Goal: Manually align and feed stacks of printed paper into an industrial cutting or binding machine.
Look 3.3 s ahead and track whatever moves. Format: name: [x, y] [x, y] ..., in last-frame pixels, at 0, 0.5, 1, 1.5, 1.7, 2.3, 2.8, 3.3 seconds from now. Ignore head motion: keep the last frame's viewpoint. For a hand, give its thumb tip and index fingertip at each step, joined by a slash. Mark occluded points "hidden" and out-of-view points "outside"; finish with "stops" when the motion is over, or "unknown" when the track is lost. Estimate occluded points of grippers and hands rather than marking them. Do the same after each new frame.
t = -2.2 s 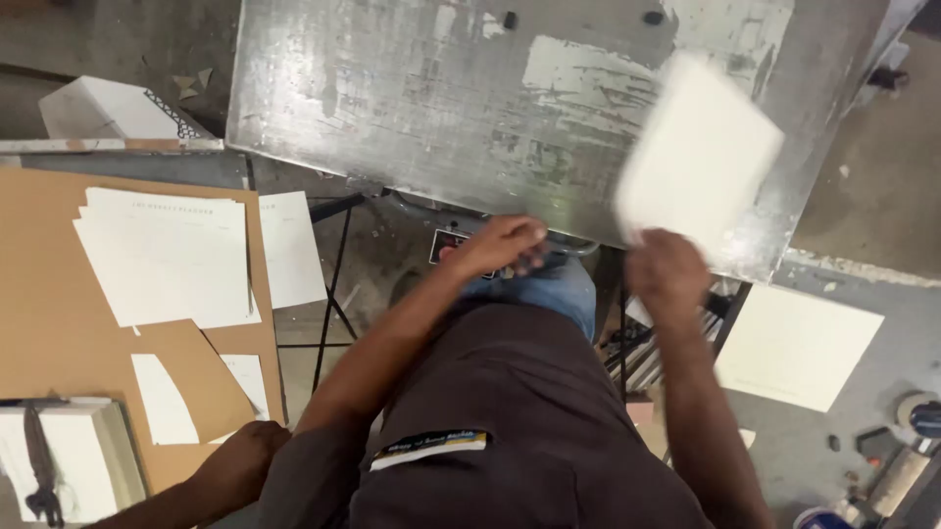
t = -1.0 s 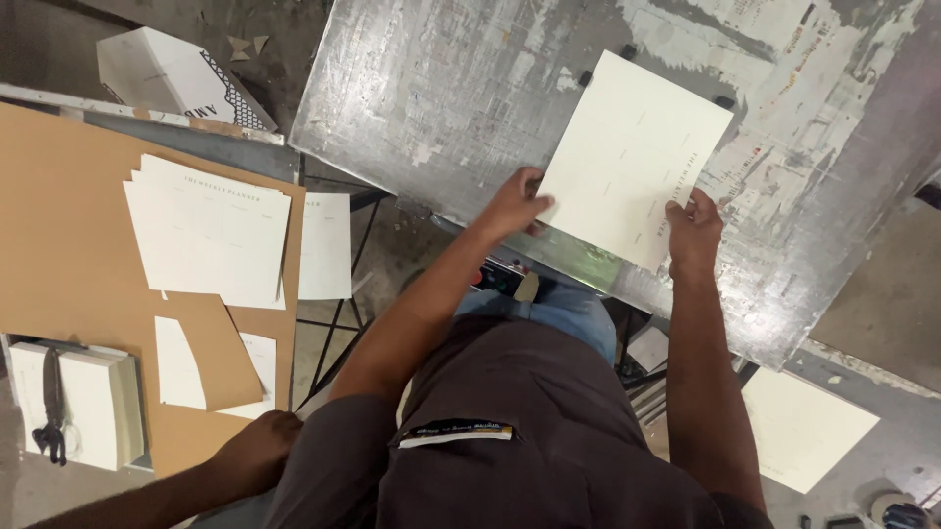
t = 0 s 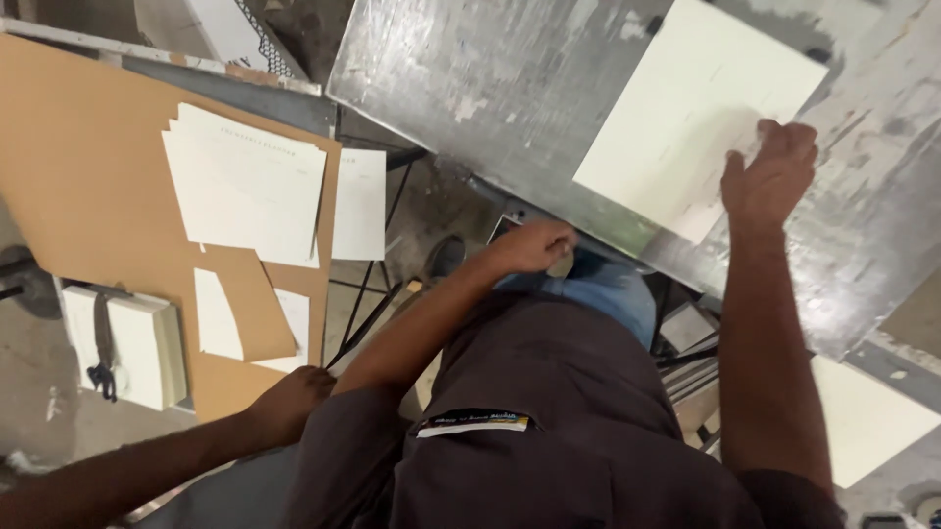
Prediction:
stack of white printed planner sheets: [700, 121] [708, 105] [725, 103] hidden hidden hidden hidden [721, 157]
left hand: [564, 246]/[571, 240] [348, 398]/[338, 394] [476, 320]/[476, 310] [483, 253]/[485, 240] [479, 252]/[479, 238] [484, 256]/[483, 238] [565, 241]/[569, 219] [614, 208]/[610, 182]
right hand: [730, 160]/[756, 134] [732, 157]/[765, 121] [745, 114]/[808, 76] [733, 264]/[755, 247] [794, 328]/[850, 330] [814, 380]/[847, 368] [800, 387]/[823, 381] [873, 374]/[885, 377]

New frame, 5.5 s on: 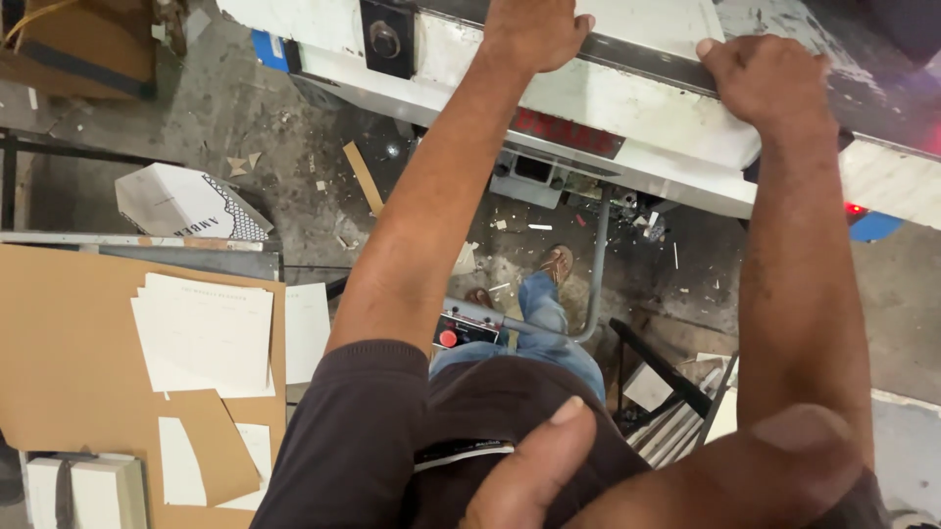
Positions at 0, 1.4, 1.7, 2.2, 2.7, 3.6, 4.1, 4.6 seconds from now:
stack of white printed planner sheets: [647, 22] [668, 22] [668, 40] [666, 37] [684, 38] [114, 240] [222, 351] [217, 329]
right hand: [704, 49]/[722, 57] [726, 76]/[747, 34] [721, 106]/[728, 69] [721, 109]/[722, 80] [740, 108]/[750, 73] [671, 288]/[678, 277] [632, 309]/[633, 289] [616, 356]/[614, 337]

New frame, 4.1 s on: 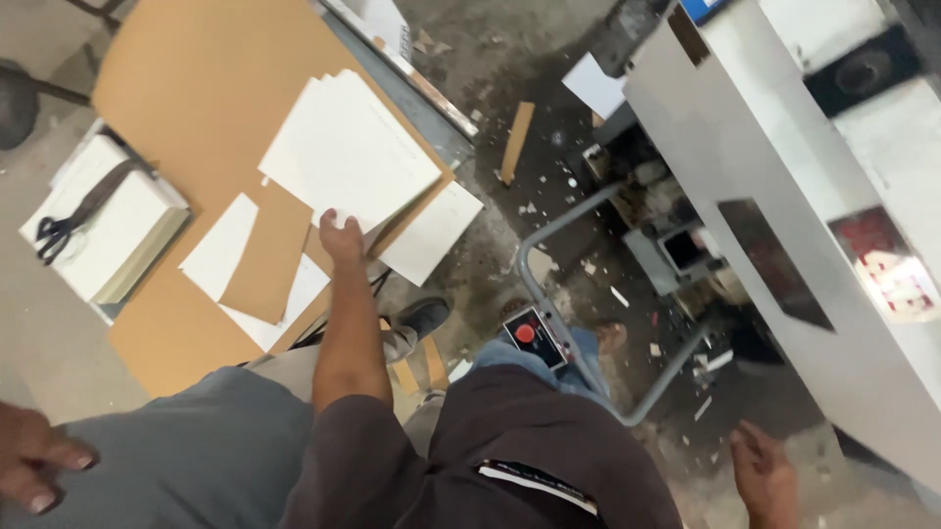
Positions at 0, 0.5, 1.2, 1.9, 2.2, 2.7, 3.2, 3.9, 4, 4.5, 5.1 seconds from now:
stack of white printed planner sheets: [356, 154] [382, 137] stops
stack of white printed planner sheets: outside outside outside outside outside outside outside [902, 521] [809, 410] [753, 380] [803, 384]
left hand: [348, 217]/[329, 206] [540, 346]/[548, 336] [555, 378]/[552, 368] [526, 312]/[522, 306] [522, 309]/[525, 298] [549, 311]/[553, 307] [592, 353]/[588, 346] [712, 397]/[700, 400] [721, 388]/[708, 398] [675, 375]/[677, 384] [764, 284]/[791, 255]
right hand: [733, 436]/[744, 421] [690, 460]/[697, 443] [694, 516]/[702, 512] outside outside outside outside [787, 528]/[793, 528] [728, 450]/[742, 443] [732, 462]/[715, 447] [803, 466]/[801, 450]

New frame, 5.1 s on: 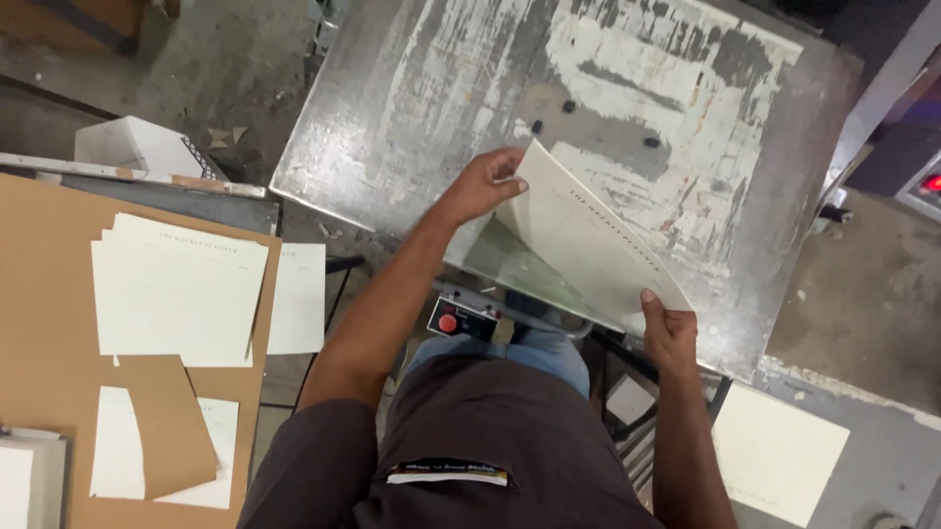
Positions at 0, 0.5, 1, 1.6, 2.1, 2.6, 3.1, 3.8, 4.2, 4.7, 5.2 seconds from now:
stack of white printed planner sheets: [591, 242] [605, 250] [608, 248] [593, 258] [597, 222] [577, 204] [573, 200] [582, 199] [584, 192] [576, 197] [606, 145]
left hand: [525, 189]/[525, 154] [522, 225]/[526, 202] [517, 236]/[523, 219] [516, 233]/[520, 218] [513, 220]/[504, 207] [508, 239]/[516, 243] [505, 249]/[501, 229] [482, 337]/[483, 340] [481, 369]/[484, 353] [479, 360]/[476, 355] [447, 340]/[448, 332]
right hand: [647, 295]/[644, 283] [645, 278]/[668, 256] [649, 277]/[672, 256] [669, 276]/[670, 261] [632, 282]/[629, 273] [613, 258]/[609, 250] [620, 224]/[629, 209] [610, 219]/[655, 202] [616, 217]/[627, 192] [592, 208]/[628, 174] [648, 145]/[683, 110]

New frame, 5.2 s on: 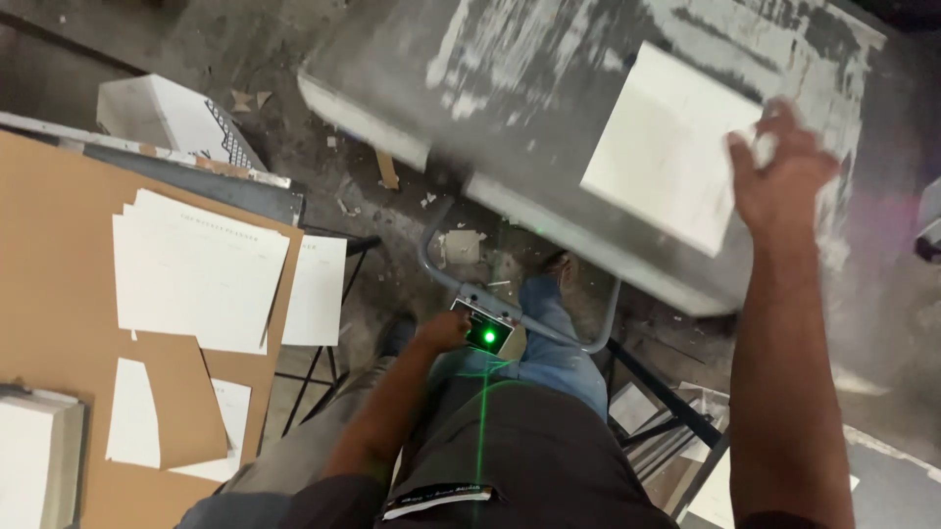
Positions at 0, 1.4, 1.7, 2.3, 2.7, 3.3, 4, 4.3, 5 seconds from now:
stack of white printed planner sheets: [676, 147] hidden [791, 52] [644, 223] [644, 224] [585, 267] [167, 243] [209, 241] [200, 265]
left hand: [468, 325]/[470, 316] [490, 298]/[494, 290] [553, 283]/[559, 265] [569, 271]/[553, 229] [567, 265]/[555, 230] [525, 274]/[525, 267] [198, 312]/[185, 307] [245, 312]/[234, 305] [376, 300]/[375, 277]
right hand: [723, 151]/[768, 116] [664, 329]/[669, 310] [735, 309]/[742, 296] [681, 297]/[673, 298] [675, 287]/[670, 294] [626, 328]/[630, 312] [623, 322]/[626, 306] [700, 396]/[705, 395] [711, 440]/[753, 444]

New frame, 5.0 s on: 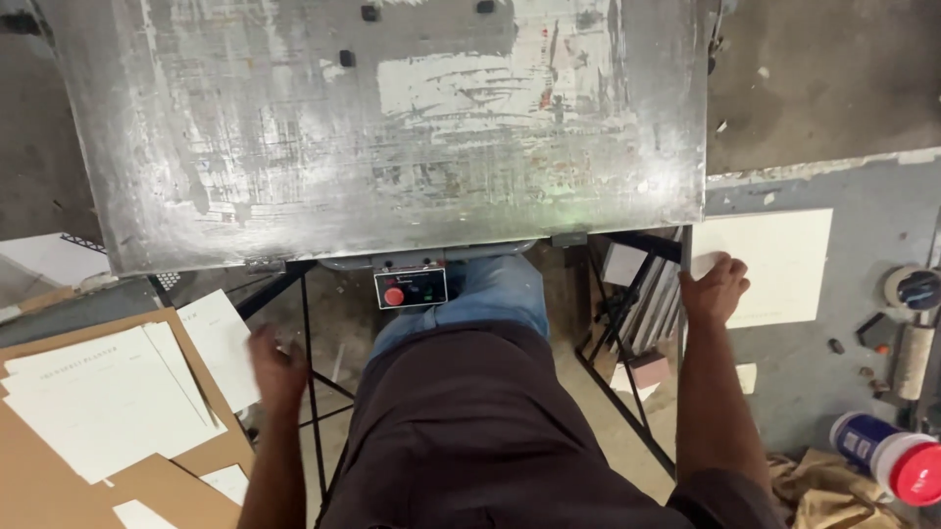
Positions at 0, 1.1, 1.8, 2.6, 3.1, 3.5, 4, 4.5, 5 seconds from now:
stack of white printed planner sheets: [765, 267] [765, 267] [787, 113] [458, 148] [453, 132] [446, 141] [448, 143] [457, 139] [462, 131]
left hand: [290, 344]/[273, 325] [348, 330]/[346, 315] [397, 275]/[408, 276] [422, 210]/[434, 207] [410, 198]/[424, 199] [411, 235]/[378, 191] [401, 238]/[378, 197] [417, 291]/[418, 281] [452, 334]/[451, 314]
right hand: [679, 276]/[719, 257] [694, 290]/[715, 277] [745, 220]/[740, 223] [522, 207]/[542, 182] [520, 172]/[530, 151] [511, 142]/[516, 119] [506, 124]/[512, 108] [499, 126]/[525, 94] [501, 133]/[510, 90]

